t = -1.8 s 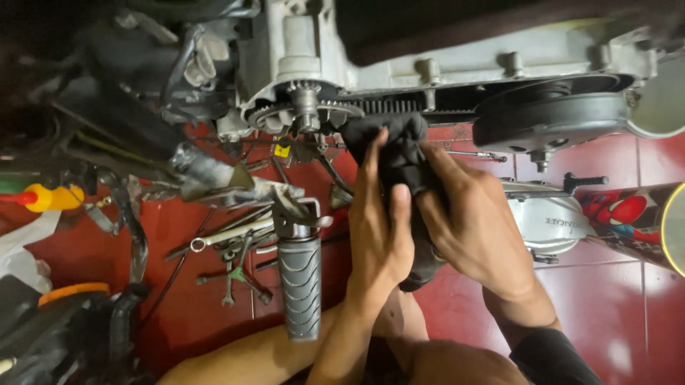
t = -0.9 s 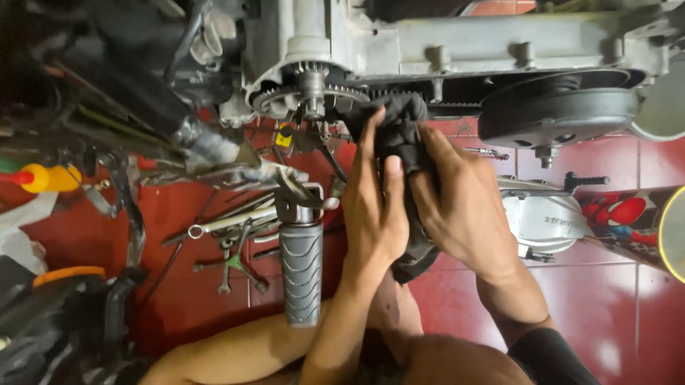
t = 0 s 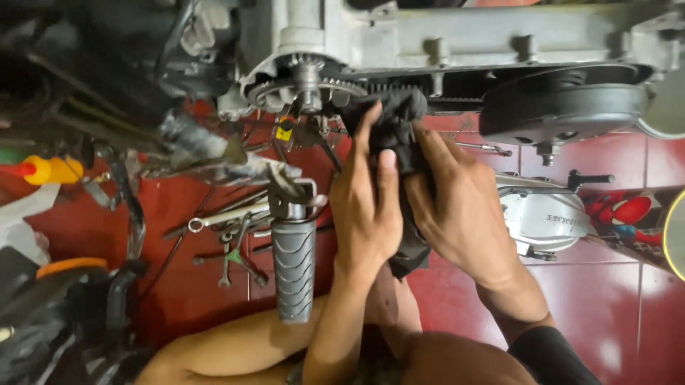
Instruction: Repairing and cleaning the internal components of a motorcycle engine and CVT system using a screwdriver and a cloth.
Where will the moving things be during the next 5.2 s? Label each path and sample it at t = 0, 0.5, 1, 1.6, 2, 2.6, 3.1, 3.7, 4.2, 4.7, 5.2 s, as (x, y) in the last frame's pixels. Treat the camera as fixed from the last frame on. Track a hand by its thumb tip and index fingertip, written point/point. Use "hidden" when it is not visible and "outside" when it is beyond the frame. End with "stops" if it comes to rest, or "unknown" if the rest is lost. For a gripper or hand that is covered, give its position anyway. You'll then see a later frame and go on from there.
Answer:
dark grey cloth: (402, 150) (398, 155) (401, 156) (395, 157) (424, 165) (397, 151) (419, 171) (409, 168) (410, 168) (405, 170) (401, 167)
left hand: (385, 156)/(375, 110) (378, 153)/(370, 109) (376, 156)/(372, 112) (370, 150)/(367, 107) (403, 154)/(391, 117) (371, 149)/(373, 112) (396, 165)/(394, 127) (393, 150)/(383, 116) (390, 153)/(380, 120) stops
right hand: (420, 170)/(410, 126) (415, 170)/(405, 123) (414, 174)/(406, 130) (408, 173)/(401, 127) (438, 169)/(419, 139) (411, 172)/(402, 125) (430, 191)/(418, 155) (413, 163)/(395, 135) (412, 168)/(394, 138) stops

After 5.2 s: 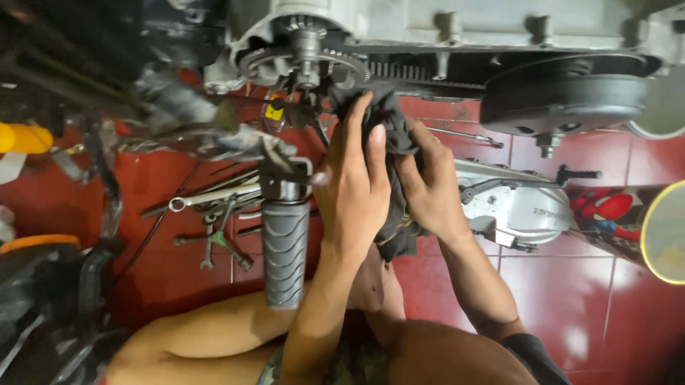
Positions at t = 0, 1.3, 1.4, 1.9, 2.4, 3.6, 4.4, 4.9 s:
dark grey cloth: (395, 150) (375, 137) (364, 134) (392, 148) (387, 124) (379, 91) (411, 163) (364, 186)
left hand: (380, 132)/(371, 95) (341, 133)/(364, 89) (331, 127)/(358, 84) (360, 147)/(382, 99) (316, 133)/(360, 87) (330, 116)/(365, 79) (395, 168)/(399, 121) (349, 174)/(350, 161)
right hand: (401, 150)/(385, 118) (381, 172)/(389, 112) (371, 166)/(379, 107) (410, 185)/(406, 122) (367, 174)/(362, 108) (378, 147)/(376, 87) (425, 191)/(419, 151) (362, 195)/(360, 163)

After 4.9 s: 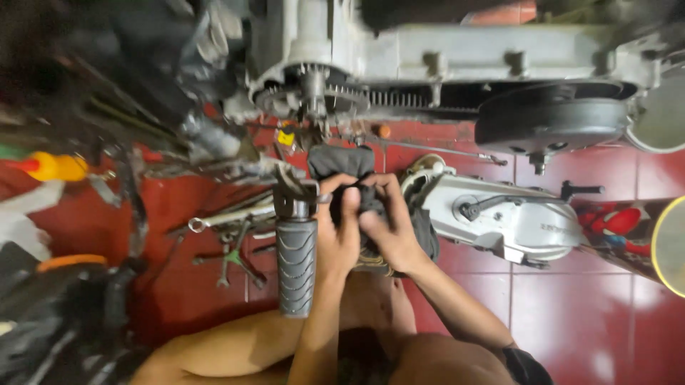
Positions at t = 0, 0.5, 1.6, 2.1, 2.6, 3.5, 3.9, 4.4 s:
dark grey cloth: (369, 203) (337, 191) (344, 188) (341, 197) (335, 183) (374, 201) (392, 239) (460, 350)
left hand: (354, 192)/(356, 180) (312, 180)/(322, 155) (333, 149)/(316, 135) (334, 141)/(303, 127) (341, 151)/(324, 131) (397, 184)/(404, 152) (437, 256)/(417, 224) (534, 348)/(475, 263)
right hand: (367, 211)/(365, 182) (319, 191)/(320, 164) (327, 219)/(336, 179) (291, 194)/(293, 157) (296, 196)/(277, 192) (365, 196)/(357, 194) (392, 245)/(383, 216) (429, 354)/(416, 275)

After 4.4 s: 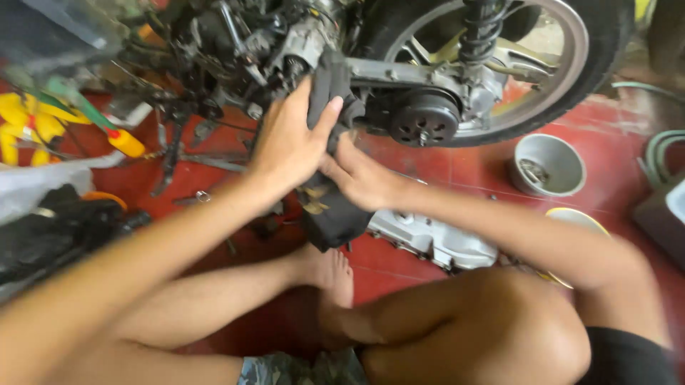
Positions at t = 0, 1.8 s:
dark grey cloth: (332, 160) (268, 191)
left hand: (337, 100)/(325, 81) (317, 161)/(313, 134)

